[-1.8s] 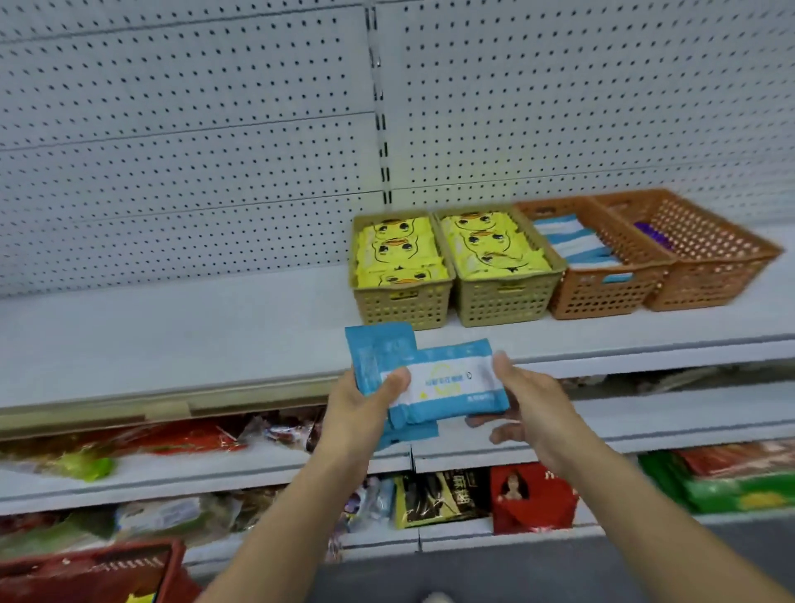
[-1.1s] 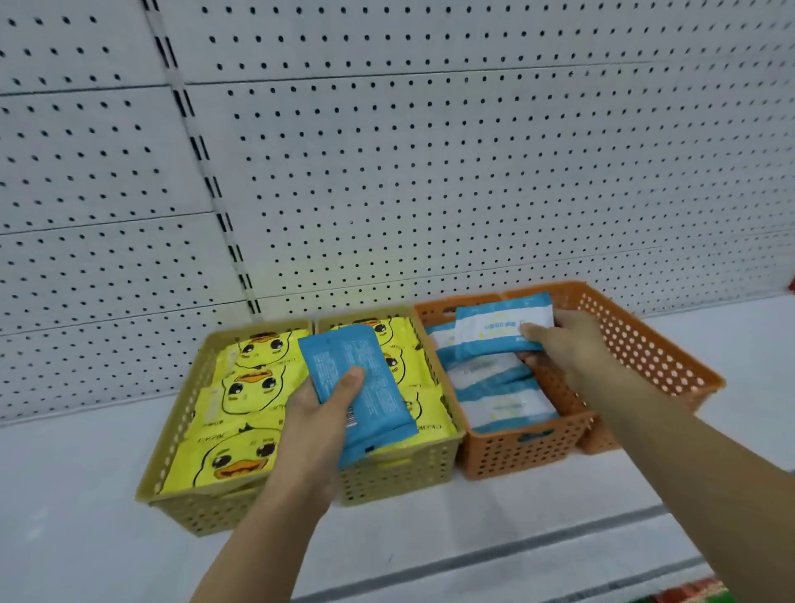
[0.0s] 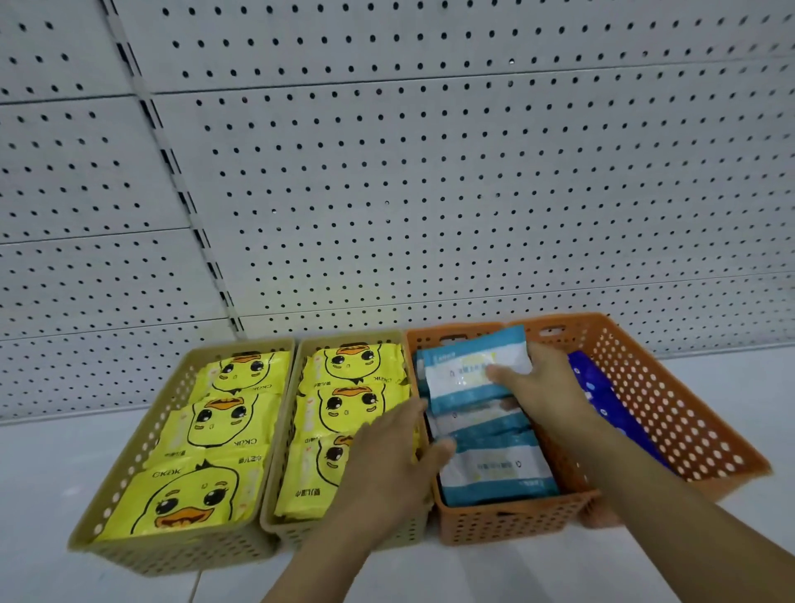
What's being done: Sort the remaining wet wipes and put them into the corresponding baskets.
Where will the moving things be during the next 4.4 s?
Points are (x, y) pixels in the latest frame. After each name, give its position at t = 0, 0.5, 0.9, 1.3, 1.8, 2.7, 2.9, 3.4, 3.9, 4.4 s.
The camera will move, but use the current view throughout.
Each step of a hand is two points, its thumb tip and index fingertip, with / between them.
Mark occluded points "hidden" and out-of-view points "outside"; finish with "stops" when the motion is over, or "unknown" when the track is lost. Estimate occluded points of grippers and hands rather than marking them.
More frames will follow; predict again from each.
light blue and white wipes pack: (476, 369) (468, 404) (481, 396) stops
left hand: (451, 430)/(444, 396) (443, 460)/(425, 410) (393, 595)/(387, 505) outside outside outside outside outside outside outside
right hand: (488, 364)/(493, 356) (491, 403)/(508, 375) (453, 513)/(458, 473) outside outside outside outside outside outside outside

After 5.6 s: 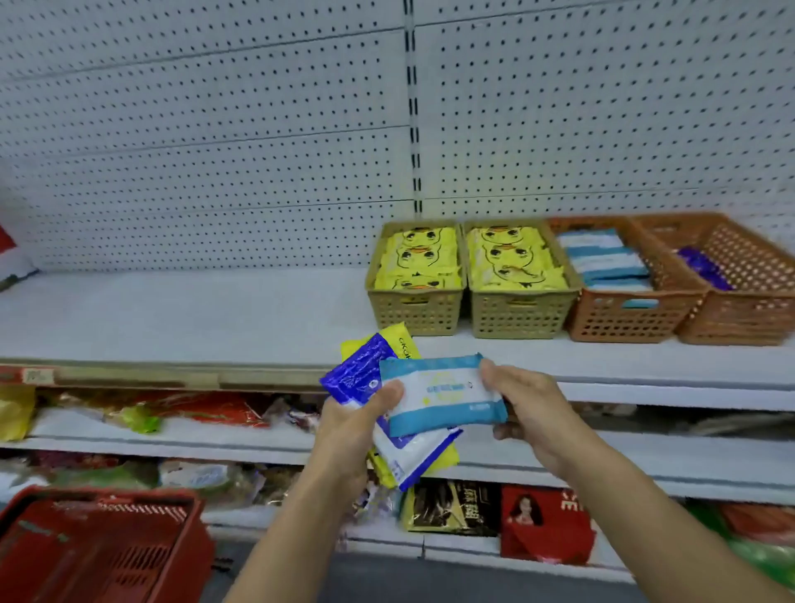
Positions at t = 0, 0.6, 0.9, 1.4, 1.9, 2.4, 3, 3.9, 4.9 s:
light blue and white wipes pack: (442, 393) (632, 239) (616, 288) (623, 304) stops
dark blue alcohol wipes pack: (383, 410) (528, 270) (519, 252) (541, 253) (620, 231) (712, 268) (698, 282) (691, 229) hidden
yellow duck wipes pack: (393, 416) (538, 282) (525, 257) (543, 272) (605, 256) (626, 238) (628, 240) (512, 213) (501, 229)
left hand: (401, 392)/(394, 376) (536, 242)/(531, 247) (525, 225)/(520, 230) (544, 239)/(537, 236) (620, 210)/(596, 215) (623, 212)/(616, 212) (613, 204)/(608, 215) (465, 196)/(474, 213) (456, 250)/(443, 236)
right hand: (483, 359)/(471, 378) (658, 234)/(659, 233) (633, 274)/(646, 275) (621, 243)/(632, 242) (634, 226)/(644, 229) (715, 249)/(713, 252) (695, 249)/(693, 257) (547, 194)/(544, 198) (475, 233)/(483, 223)

